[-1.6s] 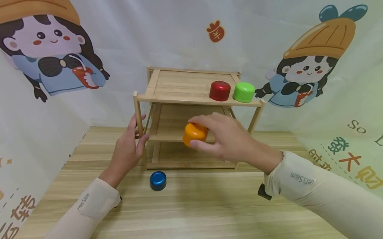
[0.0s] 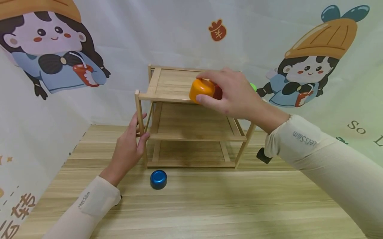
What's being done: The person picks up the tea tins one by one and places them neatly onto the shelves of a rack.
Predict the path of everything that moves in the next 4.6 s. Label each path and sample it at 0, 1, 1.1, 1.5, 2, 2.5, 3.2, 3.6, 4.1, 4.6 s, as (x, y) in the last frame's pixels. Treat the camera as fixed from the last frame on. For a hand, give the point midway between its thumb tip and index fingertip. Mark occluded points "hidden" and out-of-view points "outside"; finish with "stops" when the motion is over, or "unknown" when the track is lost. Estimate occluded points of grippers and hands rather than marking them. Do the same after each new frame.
right hand: (192, 91) (192, 85) (190, 86) (187, 88) (188, 87) (188, 85) (197, 81) (181, 125) (167, 154) (158, 166)

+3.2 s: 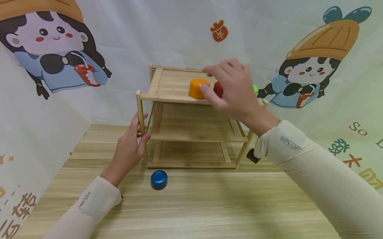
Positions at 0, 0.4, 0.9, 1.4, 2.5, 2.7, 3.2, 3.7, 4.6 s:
right hand: (198, 82) (182, 125) (168, 154) (159, 166) (152, 174) (151, 175) (152, 177) (152, 176) (155, 171)

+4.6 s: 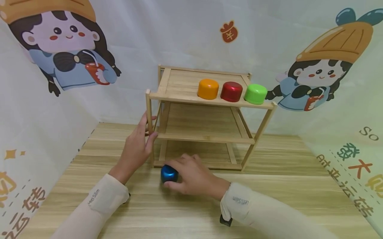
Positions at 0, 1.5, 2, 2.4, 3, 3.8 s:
blue tea tin: (169, 174) (173, 135) (177, 101) (179, 85) (180, 80) (179, 85)
right hand: (161, 169) (165, 134) (167, 102) (169, 87) (171, 82) (170, 86)

